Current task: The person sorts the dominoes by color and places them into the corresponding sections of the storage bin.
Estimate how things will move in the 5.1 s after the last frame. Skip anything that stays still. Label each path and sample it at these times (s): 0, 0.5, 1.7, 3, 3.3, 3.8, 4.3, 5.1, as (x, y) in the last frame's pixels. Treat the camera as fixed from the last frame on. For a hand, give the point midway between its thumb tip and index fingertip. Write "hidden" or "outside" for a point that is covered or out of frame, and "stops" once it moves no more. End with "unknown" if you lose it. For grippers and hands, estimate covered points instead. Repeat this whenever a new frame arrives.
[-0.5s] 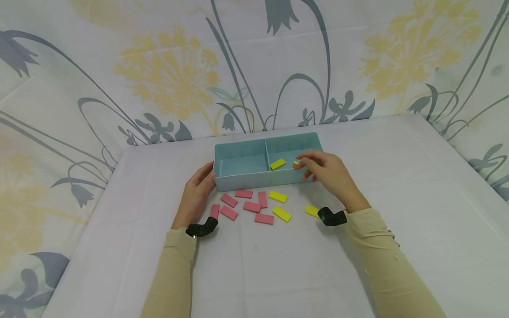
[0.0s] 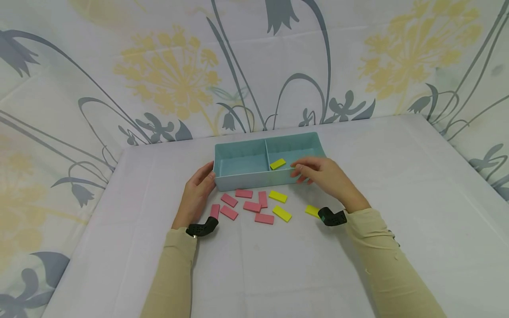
yellow domino: (282, 214) (282, 214) (282, 214) (281, 211) (283, 205) (285, 200) stops
right hand: (295, 168) (290, 181) (284, 197) (278, 205) (280, 201) (284, 199) stops

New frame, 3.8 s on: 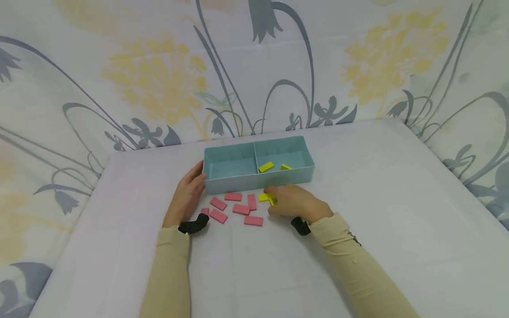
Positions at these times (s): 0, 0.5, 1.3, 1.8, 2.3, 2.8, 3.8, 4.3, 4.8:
yellow domino: (273, 201) (276, 199) (276, 201) (278, 204) (279, 205) (278, 205) (278, 205) (273, 199) (273, 190)
right hand: (272, 201) (274, 200) (274, 200) (275, 202) (276, 201) (275, 203) (273, 200) (272, 193) (273, 185)

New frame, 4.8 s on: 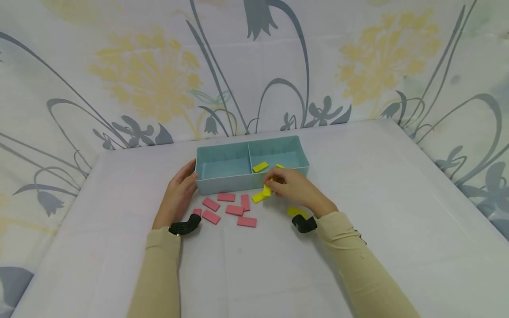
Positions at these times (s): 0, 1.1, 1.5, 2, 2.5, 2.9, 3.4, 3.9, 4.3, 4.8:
yellow domino: (267, 190) (275, 171) (280, 164) (284, 159) (284, 156) stops
right hand: (268, 185) (278, 166) (285, 159) stops

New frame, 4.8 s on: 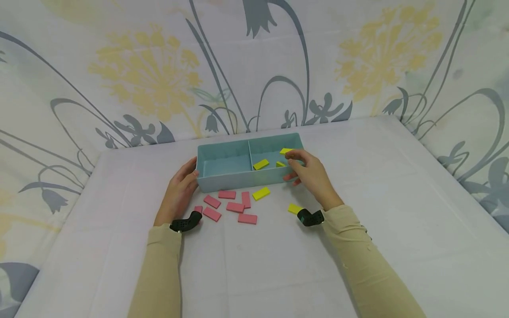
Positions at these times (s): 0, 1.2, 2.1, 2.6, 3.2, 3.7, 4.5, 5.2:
yellow domino: (296, 209) (296, 209) (296, 209) (296, 209) (296, 209) (300, 212) (297, 214) (284, 205)
right hand: (288, 157) (289, 158) (287, 166) (286, 185) (290, 201) (290, 206) (291, 206) (284, 197)

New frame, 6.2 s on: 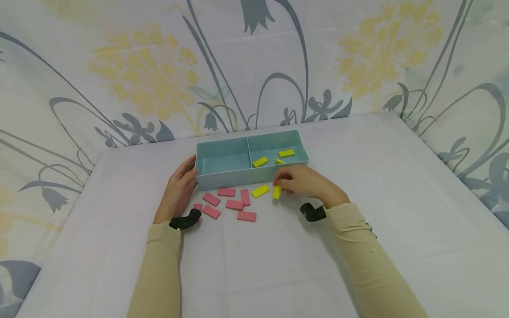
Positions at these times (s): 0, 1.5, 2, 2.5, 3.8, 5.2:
yellow domino: (277, 192) (279, 167) (283, 159) (287, 154) (291, 153) (293, 159)
right hand: (279, 185) (285, 161) (290, 154) stops

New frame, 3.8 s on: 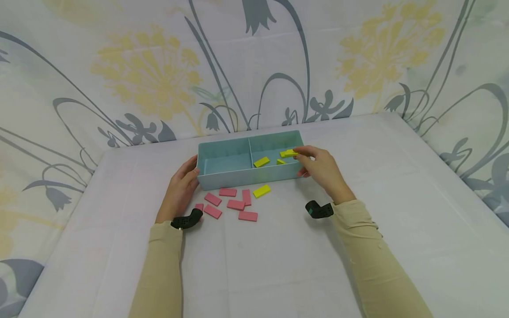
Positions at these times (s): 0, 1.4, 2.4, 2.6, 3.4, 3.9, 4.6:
right hand: (297, 152) (295, 154) (295, 156) (292, 157) (286, 159) (278, 179) (275, 185)

